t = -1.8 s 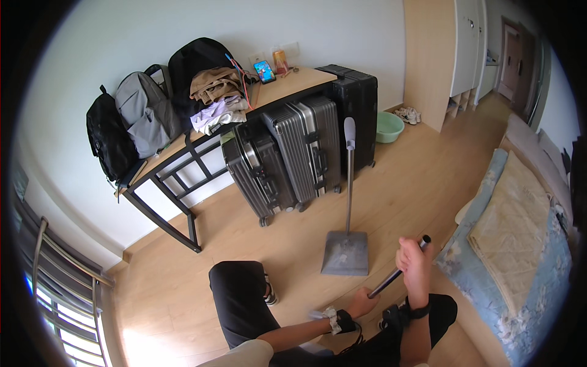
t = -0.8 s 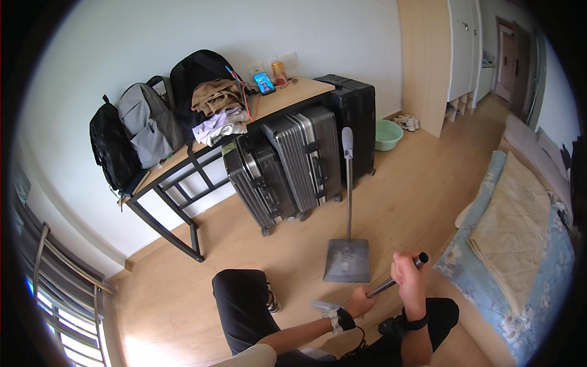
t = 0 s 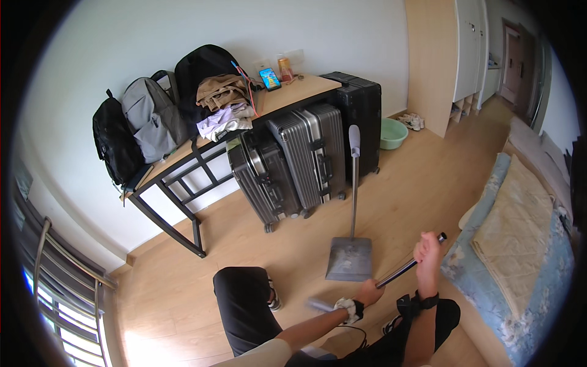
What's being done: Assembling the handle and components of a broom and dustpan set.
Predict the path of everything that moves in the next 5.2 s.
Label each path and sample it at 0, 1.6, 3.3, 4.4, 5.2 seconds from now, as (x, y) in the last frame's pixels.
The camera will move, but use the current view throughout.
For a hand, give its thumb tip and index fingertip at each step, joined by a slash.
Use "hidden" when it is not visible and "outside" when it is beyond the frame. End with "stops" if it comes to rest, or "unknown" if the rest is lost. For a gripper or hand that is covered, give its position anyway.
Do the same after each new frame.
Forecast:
grey broom with metal handle: (389, 279) (393, 291) (391, 281) (395, 281) (389, 296)
left hand: (385, 285)/(379, 289) (389, 296)/(381, 302) (389, 289)/(381, 294) (391, 285)/(384, 290) (386, 303)/(376, 308)
right hand: (425, 234)/(429, 247) (424, 245)/(427, 257) (418, 242)/(421, 253) (427, 243)/(430, 258) (413, 247)/(420, 261)

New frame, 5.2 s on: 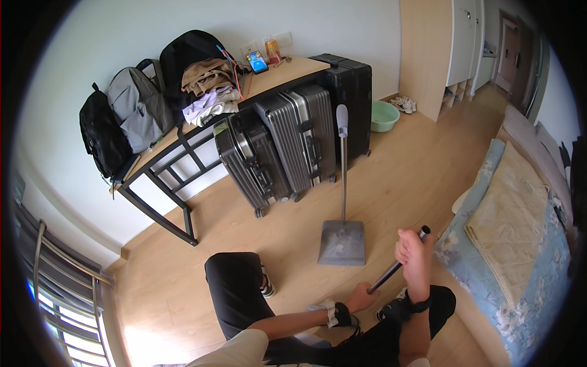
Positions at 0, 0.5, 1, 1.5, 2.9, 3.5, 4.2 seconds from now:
grey broom with metal handle: (381, 281) (377, 279) (374, 279) (374, 282) (388, 263) (389, 268) (378, 277)
left hand: (378, 287)/(369, 292) (374, 284)/(367, 288) (372, 288)/(362, 294) (375, 286)/(367, 290) (385, 267)/(378, 271) (388, 272)/(381, 273) (315, 273)/(315, 272)
right hand: (404, 230)/(411, 245) (401, 235)/(407, 252) (387, 234)/(395, 251) (392, 242)/(399, 264) (425, 227)/(427, 241) (427, 229)/(430, 246) (429, 219)/(430, 235)

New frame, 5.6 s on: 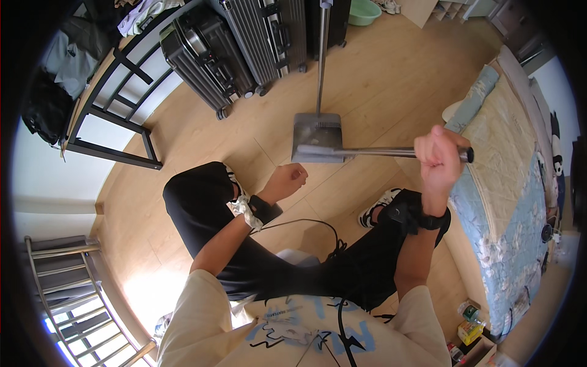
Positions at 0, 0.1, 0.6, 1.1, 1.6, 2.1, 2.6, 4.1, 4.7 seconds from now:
grey broom with metal handle: (381, 151) (385, 154) (381, 172) (365, 164) (347, 185) (339, 172) (343, 162) (349, 166) (350, 169)
left hand: (305, 175)/(304, 177) (306, 176)/(305, 178) (303, 173)/(301, 174) (301, 166)/(299, 164) (349, 197)/(343, 200) (338, 193)/(336, 193) (337, 191)/(332, 187) (337, 194)/(332, 189) (340, 195)/(337, 192)
right hand: (443, 130)/(446, 160) (458, 138)/(459, 170) (429, 120)/(437, 144) (373, 129)/(386, 151) (354, 145)/(369, 174) (333, 144)/(340, 165) (340, 140)/(344, 163) (342, 143)/(348, 163) (345, 149)/(352, 169)

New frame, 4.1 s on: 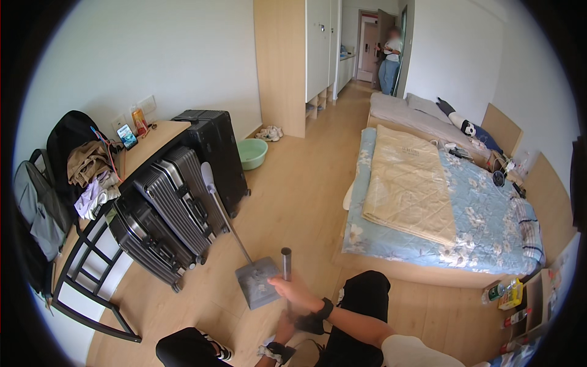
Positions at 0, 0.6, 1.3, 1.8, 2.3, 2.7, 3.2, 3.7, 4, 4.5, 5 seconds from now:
grey broom with metal handle: (289, 292) (290, 294) (291, 292) (292, 290) (299, 293) (303, 300) (304, 299) (301, 295) (297, 297) (296, 298) (292, 297)
left hand: (296, 315)/(292, 314) (298, 314)/(296, 314) (299, 319)/(295, 317) (303, 318)/(292, 314) (305, 316)/(297, 306) (312, 319)/(302, 309) (316, 321)/(305, 307) (313, 318)/(300, 304) (308, 313)/(297, 301) (308, 313)/(299, 299) (302, 313)/(292, 295)
right hand: (268, 280)/(279, 291) (271, 284)/(283, 293) (270, 284)/(285, 293) (275, 281)/(288, 290) (285, 277)/(300, 286) (287, 278)/(303, 286) (288, 278)/(306, 285) (290, 274)/(307, 283) (290, 275)/(305, 285) (288, 279)/(305, 288) (287, 281)/(304, 291)

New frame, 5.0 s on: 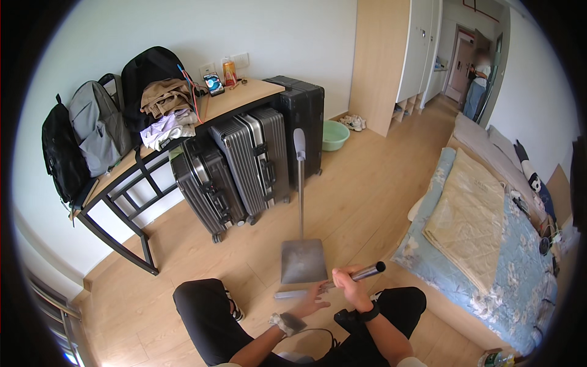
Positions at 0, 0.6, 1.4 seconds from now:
left hand: (330, 304)/(327, 283) (328, 303)/(329, 283) (299, 294)/(301, 292)
right hand: (337, 268)/(348, 284) (344, 262)/(355, 278) (341, 253)/(352, 265)

